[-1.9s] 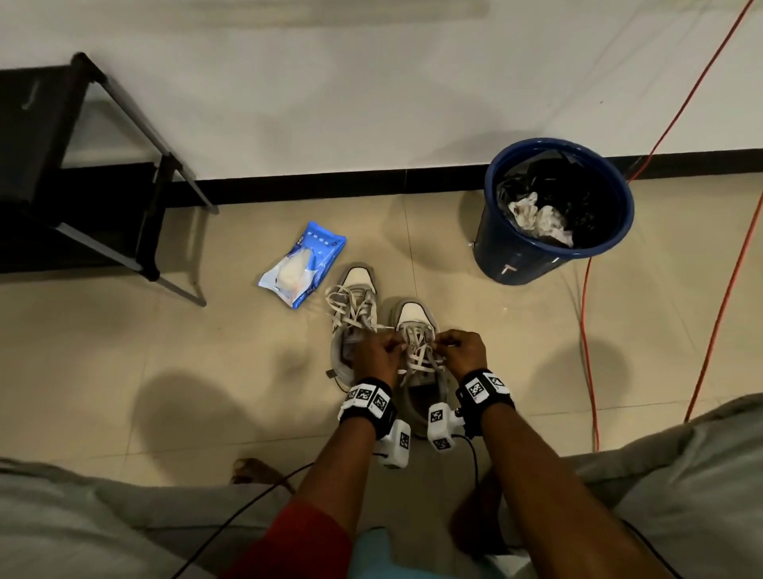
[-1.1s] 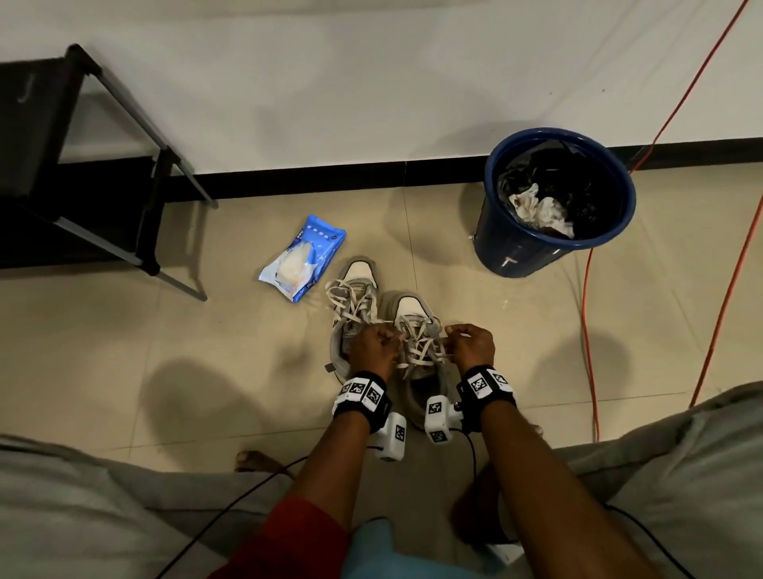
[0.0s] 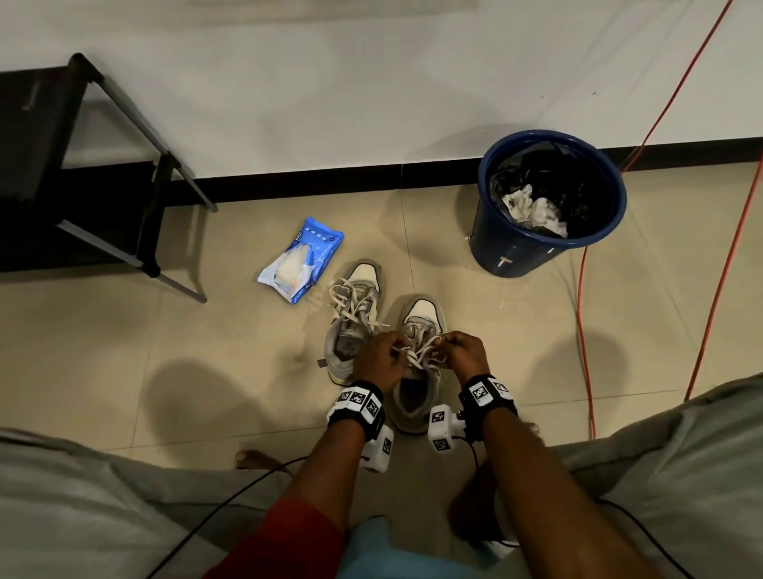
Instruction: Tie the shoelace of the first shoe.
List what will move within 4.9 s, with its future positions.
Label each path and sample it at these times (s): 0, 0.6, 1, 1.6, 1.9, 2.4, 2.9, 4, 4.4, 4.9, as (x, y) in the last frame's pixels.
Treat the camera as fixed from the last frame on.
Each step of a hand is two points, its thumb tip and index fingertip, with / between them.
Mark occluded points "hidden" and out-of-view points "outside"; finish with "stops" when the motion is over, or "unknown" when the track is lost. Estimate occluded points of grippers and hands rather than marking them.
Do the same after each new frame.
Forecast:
left hand: (407, 352)/(408, 344) (403, 343)/(399, 338) (397, 362)/(394, 347) (404, 346)/(398, 339) (392, 342)/(391, 344) (401, 351)/(397, 349) (395, 347)/(394, 346) (391, 354)/(386, 349) (399, 359)/(398, 353) (392, 351)/(390, 343)
right hand: (437, 347)/(435, 344) (435, 358)/(432, 349) (425, 361)/(426, 353) (439, 354)/(436, 348) (433, 350)/(435, 350) (429, 360)/(426, 351) (428, 353)/(430, 347) (437, 343)/(435, 348) (422, 365)/(426, 364) (423, 359)/(427, 360)

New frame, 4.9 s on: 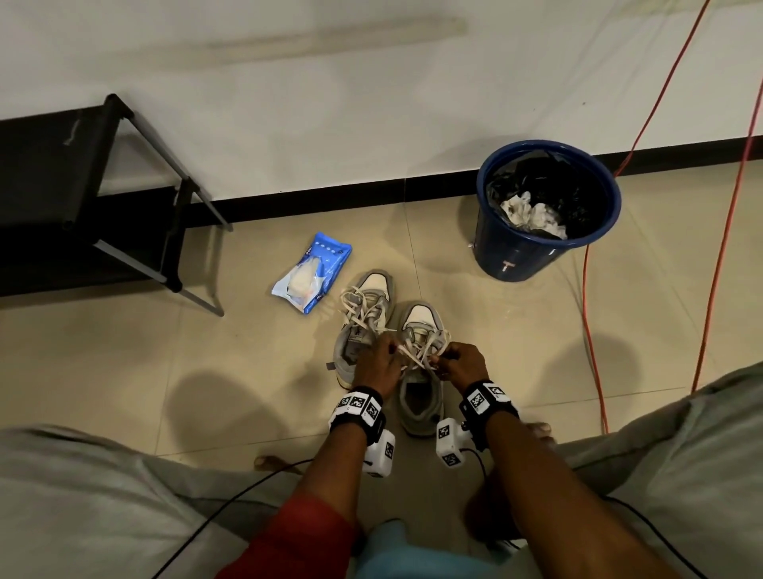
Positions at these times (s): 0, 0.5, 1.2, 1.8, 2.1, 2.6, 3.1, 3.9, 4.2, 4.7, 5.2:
left hand: (402, 354)/(399, 346) (410, 361)/(407, 356) (407, 359)/(405, 360) (397, 358)/(397, 360) (406, 368)/(397, 362) (337, 345)/(318, 343) (409, 360)/(401, 375) (394, 350)/(384, 363) (397, 355)/(395, 361) (402, 322)/(409, 333) (409, 339)/(399, 342)
right hand: (431, 361)/(435, 362) (431, 365)/(432, 364) (435, 360)/(437, 362) (442, 360)/(446, 366) (436, 360)/(443, 369) (513, 333)/(527, 336) (433, 360)/(443, 377) (458, 356)/(452, 355) (461, 355)/(454, 351) (459, 315)/(447, 312) (430, 359)/(425, 369)

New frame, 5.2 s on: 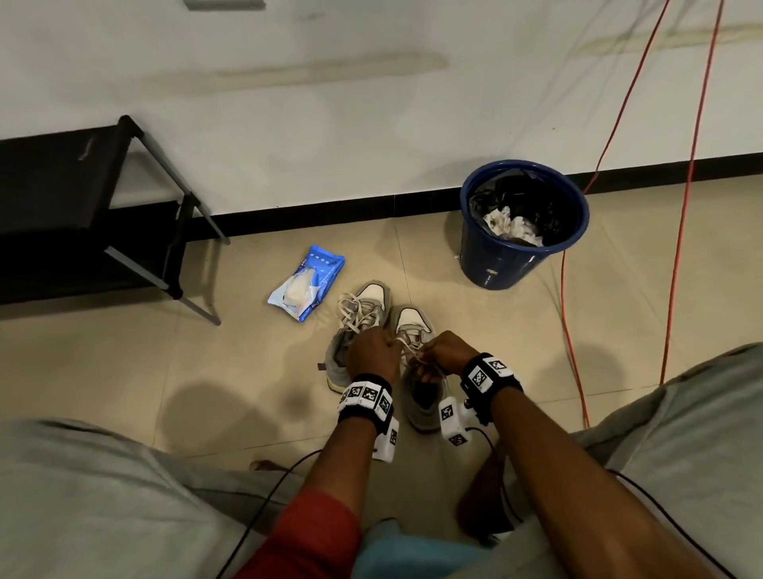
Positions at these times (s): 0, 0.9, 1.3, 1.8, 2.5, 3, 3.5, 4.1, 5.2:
grey and white sneaker: (417, 363) (417, 365) (414, 360) (415, 354) (413, 364) (406, 374) (415, 385) (414, 388) (408, 388)
left hand: (400, 340)/(391, 343) (365, 340)/(340, 329) (402, 352)/(399, 359) (386, 332)/(392, 337) (388, 354)/(397, 358) (374, 361)/(383, 367) (395, 345)/(394, 354) (397, 390)/(397, 400) (390, 378)/(384, 382)
right hand: (421, 358)/(416, 368) (443, 353)/(451, 359) (426, 350)/(427, 353) (436, 327)/(436, 327) (435, 331)/(434, 330) (446, 348)/(439, 343) (417, 355)/(420, 360) (423, 375)/(425, 364) (400, 370)/(394, 367)

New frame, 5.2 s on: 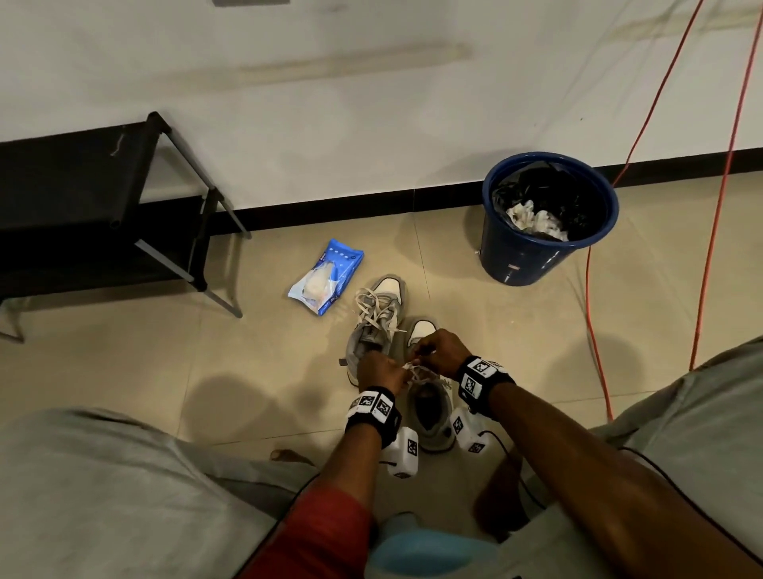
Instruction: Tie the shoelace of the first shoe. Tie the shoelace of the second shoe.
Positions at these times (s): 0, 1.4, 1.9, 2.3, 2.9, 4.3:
grey and white sneaker: (427, 383) (428, 383) (427, 384) (427, 385) (429, 381) (439, 323)
grey and white sneaker: (374, 328) (374, 328) (374, 328) (374, 328) (374, 328) (371, 346)
left hand: (408, 372)/(402, 377) (399, 376)/(393, 390) (420, 394)/(418, 380) (419, 383)/(416, 379) (419, 398)/(403, 392) (361, 359)/(348, 363)
right hand: (418, 365)/(413, 362) (458, 376)/(464, 377) (442, 388)/(437, 378) (450, 375)/(450, 372) (425, 397)/(449, 387) (384, 363)/(394, 361)

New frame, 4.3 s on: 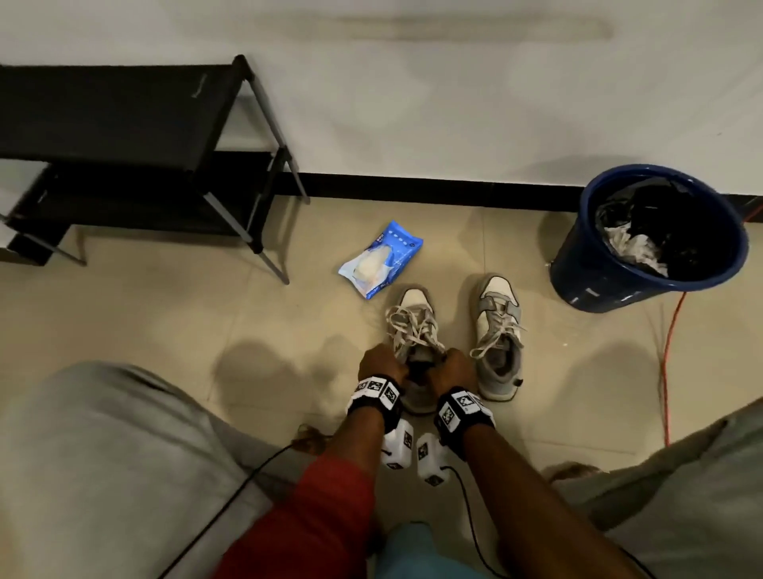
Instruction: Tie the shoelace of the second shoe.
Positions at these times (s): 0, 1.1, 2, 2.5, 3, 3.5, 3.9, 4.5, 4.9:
grey and white sneaker: (416, 344) (404, 375) (406, 378) stops
left hand: (406, 359)/(391, 358) (378, 371)/(385, 367) (391, 367)/(398, 372) (393, 388)/(391, 381) (383, 383)/(388, 382) (396, 382)/(394, 385) (395, 388)/(395, 383) (394, 378)/(389, 376) (390, 386)/(386, 385)
right hand: (430, 368)/(440, 367) (425, 373)/(419, 362) (424, 369)/(421, 365) (422, 378)/(420, 367) (419, 369)/(418, 368) (418, 370)/(417, 369) (421, 371)/(422, 369) (417, 369)/(415, 367) (431, 381)/(424, 376)

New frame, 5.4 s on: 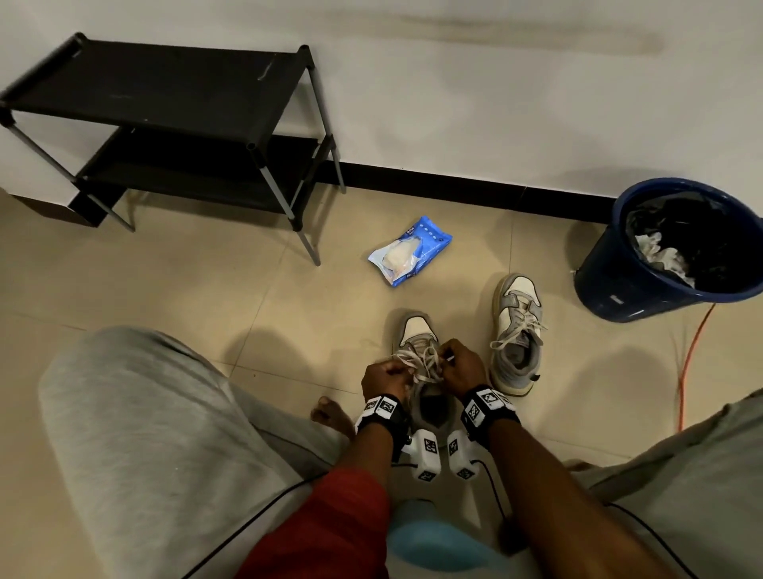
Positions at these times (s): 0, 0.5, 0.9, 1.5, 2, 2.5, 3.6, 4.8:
left hand: (416, 369)/(411, 366) (408, 366)/(410, 366) (422, 368)/(418, 366) (410, 366)/(414, 369) (403, 369)/(412, 368) (409, 363)/(411, 363) (384, 368)/(399, 365) (413, 369)/(415, 358)
right hand: (438, 360)/(439, 357) (437, 377)/(440, 362) (453, 368)/(449, 359) (456, 369)/(456, 355) (454, 367)/(448, 362) (452, 354)/(451, 354) (464, 365)/(462, 353) (433, 370)/(434, 365)

